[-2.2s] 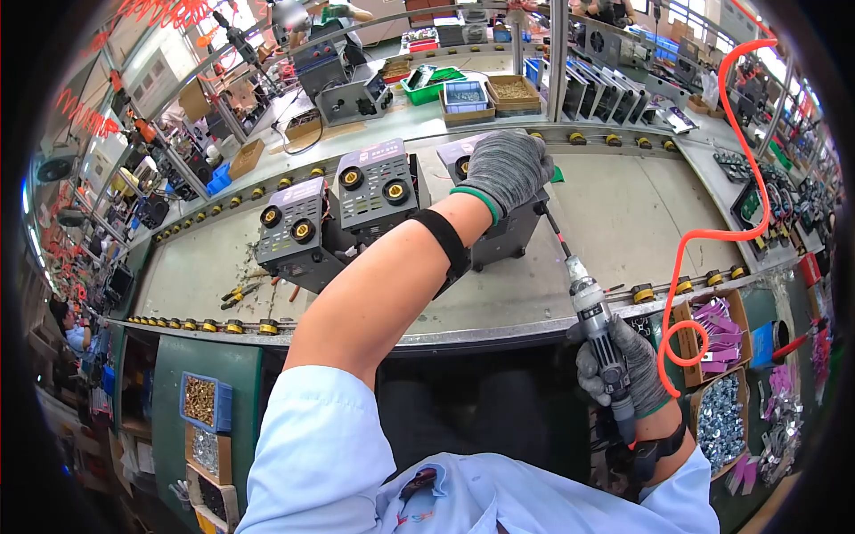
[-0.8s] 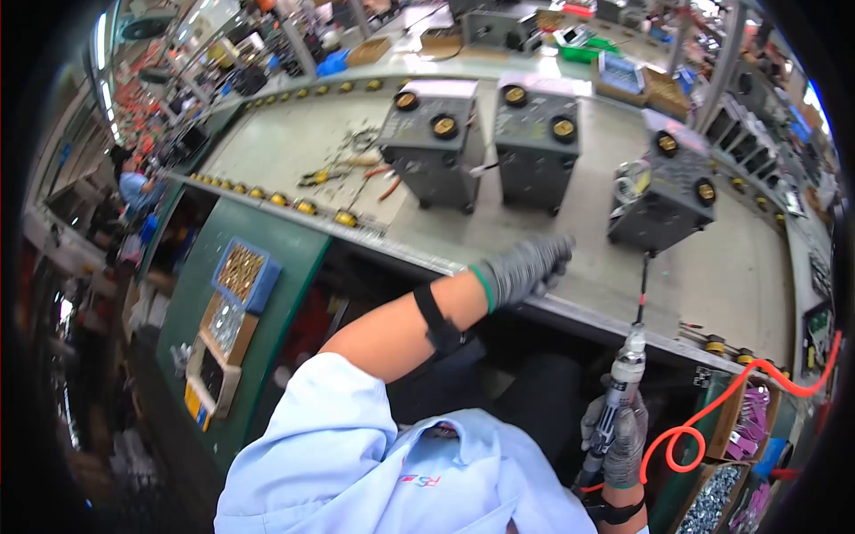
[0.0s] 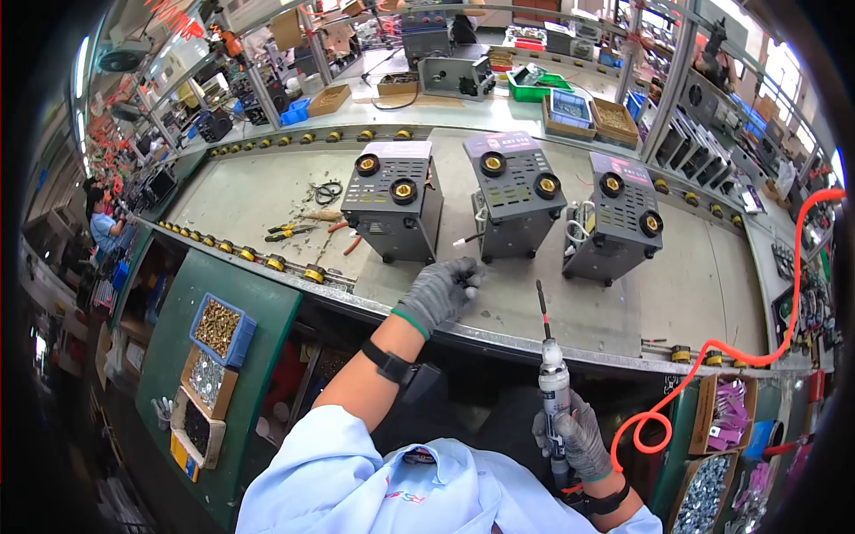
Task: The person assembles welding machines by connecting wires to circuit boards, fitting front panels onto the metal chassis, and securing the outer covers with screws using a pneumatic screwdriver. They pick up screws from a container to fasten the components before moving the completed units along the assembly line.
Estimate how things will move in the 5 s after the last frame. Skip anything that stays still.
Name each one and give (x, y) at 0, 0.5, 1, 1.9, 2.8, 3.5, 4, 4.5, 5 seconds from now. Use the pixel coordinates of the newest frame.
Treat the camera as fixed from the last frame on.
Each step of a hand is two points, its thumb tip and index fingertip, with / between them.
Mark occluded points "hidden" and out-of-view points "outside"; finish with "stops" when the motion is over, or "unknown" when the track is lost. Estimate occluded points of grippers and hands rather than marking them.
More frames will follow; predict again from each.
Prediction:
pneumatic screwdriver: (556, 394) (552, 399) (548, 406) (551, 413) (550, 400) (562, 392) (549, 376) (540, 350) (531, 339)
left hand: (468, 267)/(477, 265) (493, 276)/(499, 284) (513, 290)/(514, 300) (521, 296)/(520, 309) (507, 280)/(511, 293) (510, 282)/(501, 293) (499, 238)/(489, 252) (494, 206)/(489, 214) (494, 203)/(487, 212)
right hand: (562, 418)/(546, 398) (561, 419)/(540, 404) (544, 438)/(541, 414) (556, 448)/(544, 420) (544, 435)/(546, 405) (578, 413)/(552, 405) (568, 395)/(536, 389) (551, 367)/(526, 374) (549, 352)/(516, 362)

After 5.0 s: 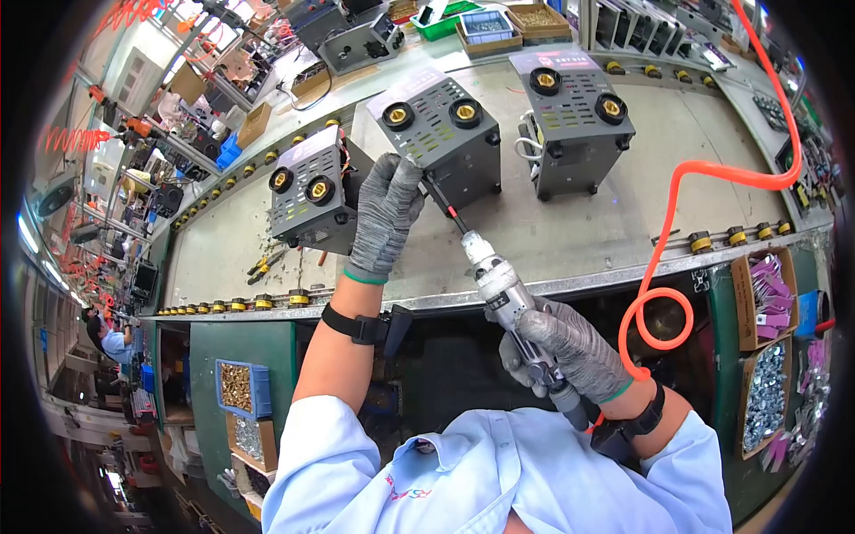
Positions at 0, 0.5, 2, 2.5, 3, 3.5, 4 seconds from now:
pneumatic screwdriver: (508, 300) (519, 305) (542, 374) (554, 365) (546, 369) (538, 374) (546, 361)
left hand: (413, 159)/(413, 172) (418, 154)/(425, 160) (446, 236)/(456, 238) (459, 235)/(470, 237) (456, 237)/(467, 234) (447, 231)/(458, 257) (467, 228)/(459, 254)
right hand: (530, 314)/(503, 329) (552, 292)/(500, 324) (562, 388)/(529, 383) (578, 383)/(548, 379) (565, 392)/(545, 382) (548, 409)/(536, 384) (544, 396)/(547, 367)

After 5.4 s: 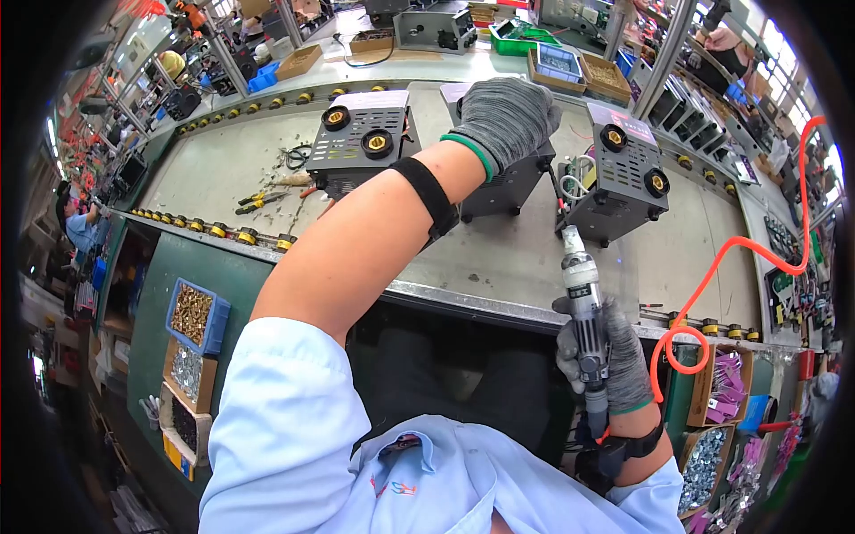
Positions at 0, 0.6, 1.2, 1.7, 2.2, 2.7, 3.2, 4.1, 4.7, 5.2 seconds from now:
pneumatic screwdriver: (585, 304) (590, 296) (586, 294) (571, 340) (456, 359) (452, 375) (482, 380) (456, 370) (459, 376) (428, 367)
left hand: (556, 112)/(530, 113) (554, 112)/(529, 114) (553, 112)/(528, 114) (443, 252)/(427, 247) (355, 224)/(356, 230) (375, 262)/(389, 244) (412, 239)/(422, 249) (386, 249)/(400, 261) (392, 248)/(401, 267) (338, 201)/(352, 222)
right hand: (616, 298)/(561, 307) (630, 286)/(560, 299) (632, 280)/(556, 295) (607, 345)/(550, 337) (467, 384)/(454, 363) (463, 401)/(452, 379) (494, 405)/(478, 385) (464, 398)/(457, 378) (465, 405)/(459, 384) (455, 395)/(422, 379)

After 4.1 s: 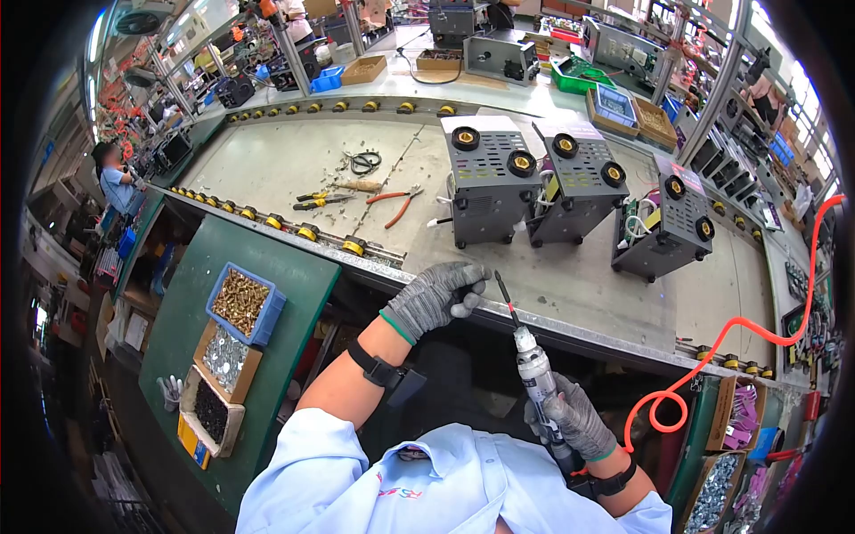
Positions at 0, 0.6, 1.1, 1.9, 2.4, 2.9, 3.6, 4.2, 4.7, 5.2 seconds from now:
pneumatic screwdriver: (537, 378) (539, 384) (528, 371) (498, 339) (493, 334) (488, 337) (484, 335) (546, 378) (575, 378) (568, 372)
left hand: (478, 263)/(487, 276) (487, 262)/(491, 281) (452, 211)/(455, 233) (459, 175)/(454, 198) (457, 175)/(453, 198) (455, 175)/(453, 198) (459, 176)/(455, 196) (447, 269)/(455, 265) (508, 263)/(513, 256) (521, 254)/(525, 255)
right hand: (550, 401)/(530, 388) (551, 407)/(531, 393) (562, 392)/(512, 384) (511, 355)/(489, 350) (513, 345)/(484, 344) (522, 335)/(466, 341) (524, 329)/(460, 338) (574, 388)/(531, 387) (597, 392)/(558, 389) (592, 387)/(553, 384)

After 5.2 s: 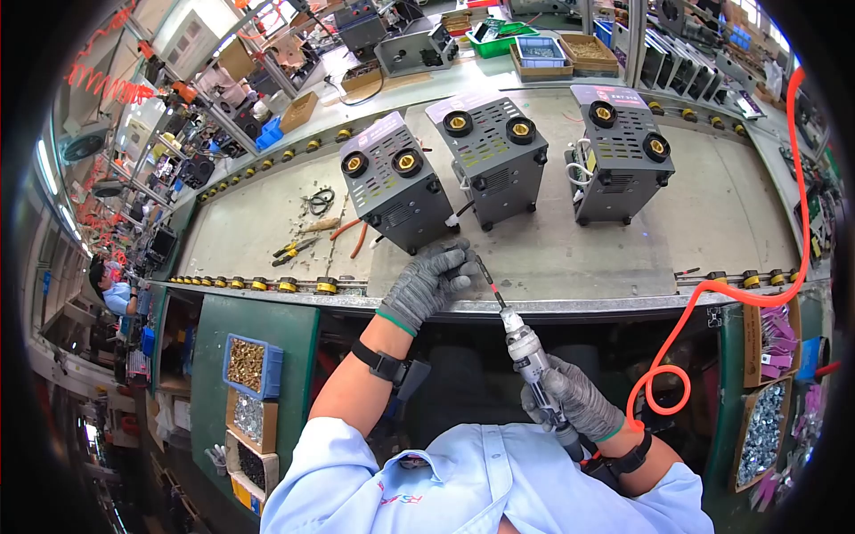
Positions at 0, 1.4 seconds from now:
pneumatic screwdriver: (530, 360) (512, 367)
left hand: (458, 248)/(467, 246) (434, 219)/(428, 246)
right hand: (553, 374)/(525, 373) (527, 395)/(510, 378)

